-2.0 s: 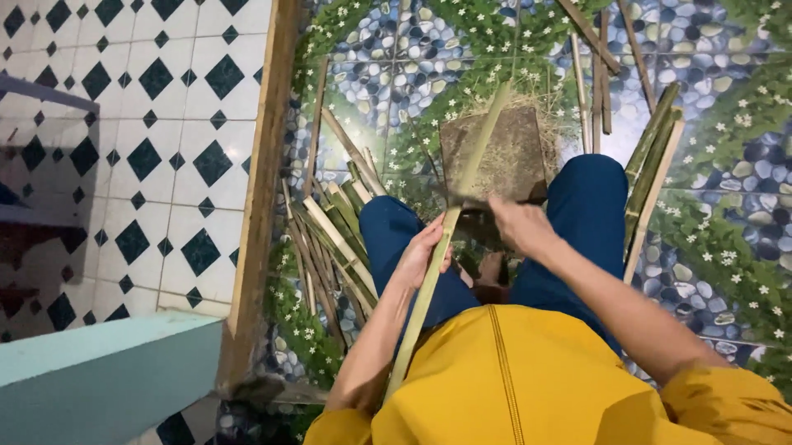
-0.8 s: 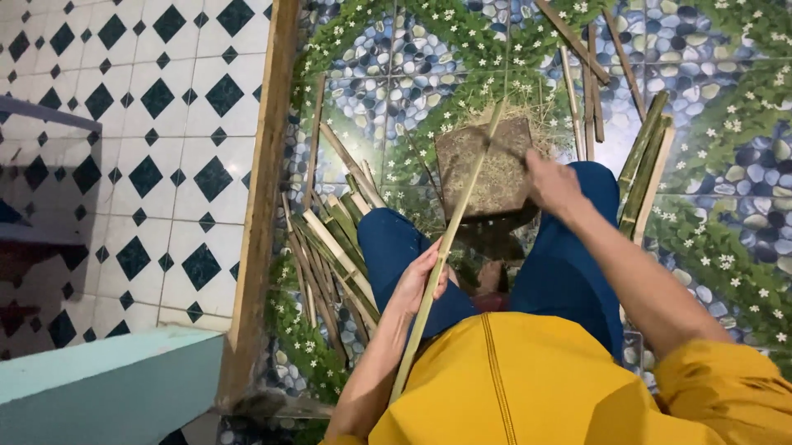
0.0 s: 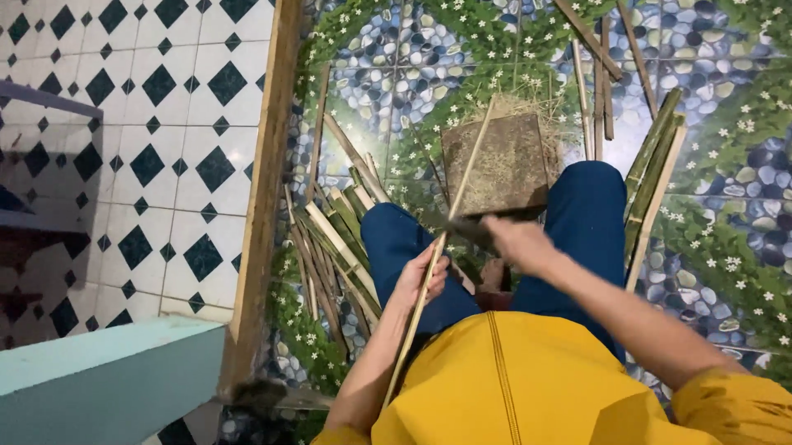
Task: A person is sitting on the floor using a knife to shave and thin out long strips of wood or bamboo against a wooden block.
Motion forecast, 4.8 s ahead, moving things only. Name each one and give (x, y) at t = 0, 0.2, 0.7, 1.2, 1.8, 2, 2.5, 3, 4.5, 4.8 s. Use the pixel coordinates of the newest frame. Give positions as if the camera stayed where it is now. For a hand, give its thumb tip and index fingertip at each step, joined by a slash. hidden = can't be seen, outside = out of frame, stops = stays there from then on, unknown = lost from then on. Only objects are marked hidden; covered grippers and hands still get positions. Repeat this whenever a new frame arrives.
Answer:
dark-bladed knife: (473, 229) (487, 195) (487, 196) (475, 222) (515, 170) (468, 238) (518, 154) (523, 129) (508, 173) (479, 229)
right hand: (496, 242)/(490, 229) (500, 214)/(498, 203) (498, 213)/(494, 203) (499, 232)/(491, 223) (529, 195)/(527, 188) (500, 248)/(490, 237) (535, 185)/(528, 166) (531, 164)/(533, 146) (519, 193)/(529, 187) (502, 243)/(493, 224)

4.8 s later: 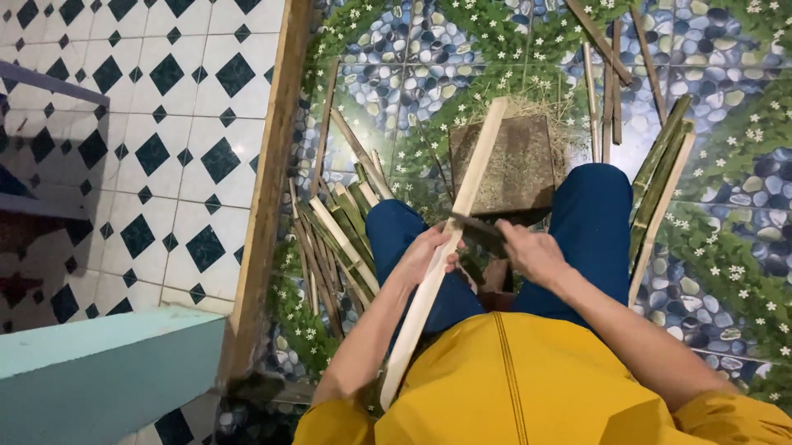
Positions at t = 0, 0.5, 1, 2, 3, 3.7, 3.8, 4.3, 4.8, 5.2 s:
long flat bamboo strip: (444, 253) (454, 243) (452, 243) (449, 251) (454, 258) (454, 245) (453, 243) (461, 225) (471, 198) (472, 195)
dark-bladed knife: (485, 230) (503, 187) (495, 201) (508, 174) (550, 156) (504, 184) (487, 209) (490, 225) (481, 232) (489, 215)
left hand: (452, 237)/(459, 224) (456, 234)/(461, 224) (454, 233)/(460, 224) (449, 248)/(452, 237) (460, 244)/(472, 231) (461, 258)/(459, 236) (459, 258)/(457, 237) (448, 286)/(453, 261) (455, 280)/(452, 253) (449, 281)/(448, 251)
right hand: (507, 245)/(499, 225) (514, 208)/(512, 193) (514, 216)/(508, 210) (518, 192)/(518, 182) (543, 178)/(540, 181) (524, 211)/(520, 192) (507, 225)/(498, 214) (514, 243)/(504, 229) (507, 253)/(501, 237) (517, 232)/(510, 228)

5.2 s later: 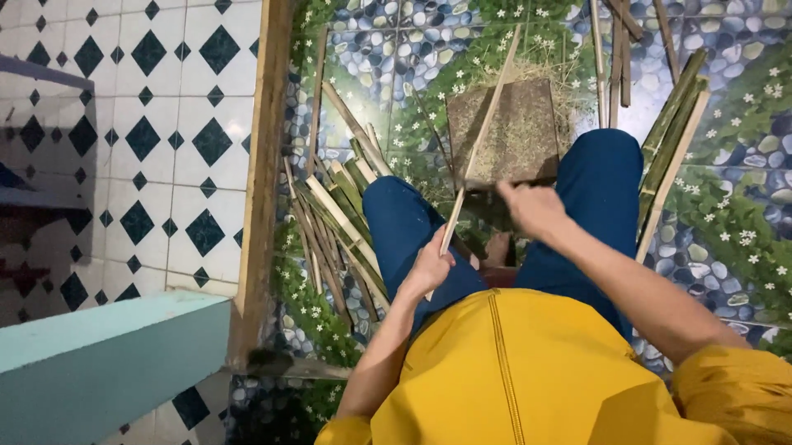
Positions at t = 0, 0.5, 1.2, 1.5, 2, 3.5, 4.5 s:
dark-bladed knife: (488, 187) (468, 208) (489, 165) (491, 165) (473, 197) (505, 152) (456, 249)
left hand: (447, 257)/(446, 226) (445, 257)/(446, 223) (443, 254)/(446, 224) (443, 256)/(446, 223) (443, 257)/(444, 226) (448, 234)/(459, 239) (453, 226)/(468, 226)
right hand: (517, 204)/(509, 199) (499, 213)/(491, 209) (513, 179)/(514, 179) (505, 180)/(506, 183) (497, 207)/(490, 203) (519, 178)/(518, 168) (493, 260)/(475, 243)

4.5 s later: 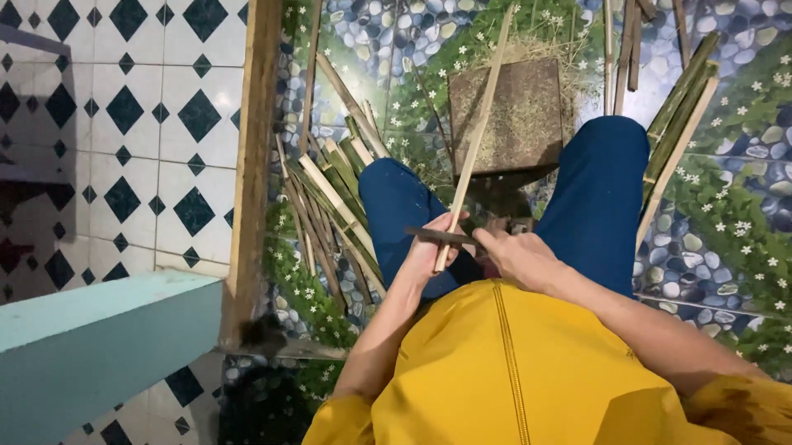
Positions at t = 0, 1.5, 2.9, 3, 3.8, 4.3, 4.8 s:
long flat bamboo strip: (475, 138) (471, 161) (459, 189) (460, 195) (456, 191) (460, 199) (457, 202)
dark-bladed knife: (455, 239) (490, 155) (526, 134) (519, 137) (488, 163) (514, 145) (498, 157)
left hand: (452, 215)/(468, 214) (446, 242)/(450, 239) (441, 225)/(448, 217) (441, 233)/(447, 225) (462, 174)/(463, 169) (453, 209)/(459, 196) (451, 211)/(455, 197)
right hand: (493, 250)/(475, 233) (489, 181)/(496, 185) (537, 165)/(540, 163) (521, 165)/(530, 164) (489, 183)/(494, 189) (528, 170)/(530, 156) (517, 178)/(515, 169)

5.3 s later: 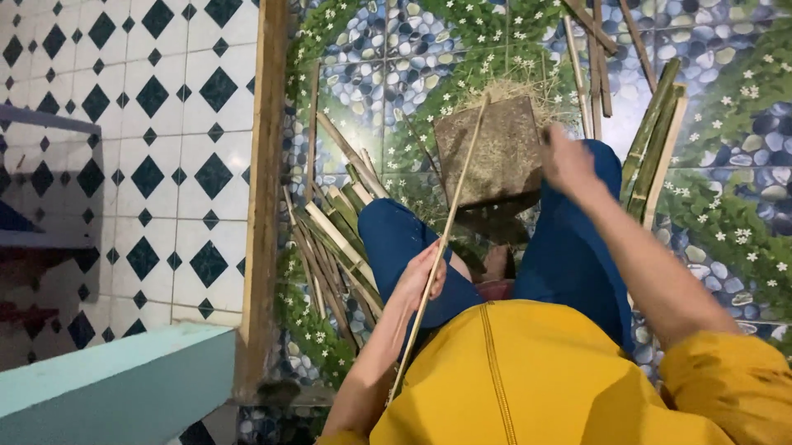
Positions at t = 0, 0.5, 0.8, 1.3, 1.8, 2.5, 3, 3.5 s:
dark-bladed knife: (537, 124) (526, 133) (501, 178) (531, 115) (501, 166) (525, 118) (493, 183) (500, 146)
left hand: (438, 248)/(443, 240) (458, 268)/(451, 243) (453, 260)/(441, 238) (459, 271)/(450, 247) (452, 256)/(450, 238) (449, 269)/(452, 255) (443, 249)/(453, 241) (435, 246)/(444, 238)
right hand: (535, 153)/(542, 145) (535, 163)/(536, 150) (514, 195)/(512, 190) (550, 148)/(556, 136) (518, 192)/(511, 180) (547, 146)/(542, 136) (508, 201)/(507, 196) (518, 179)/(521, 166)

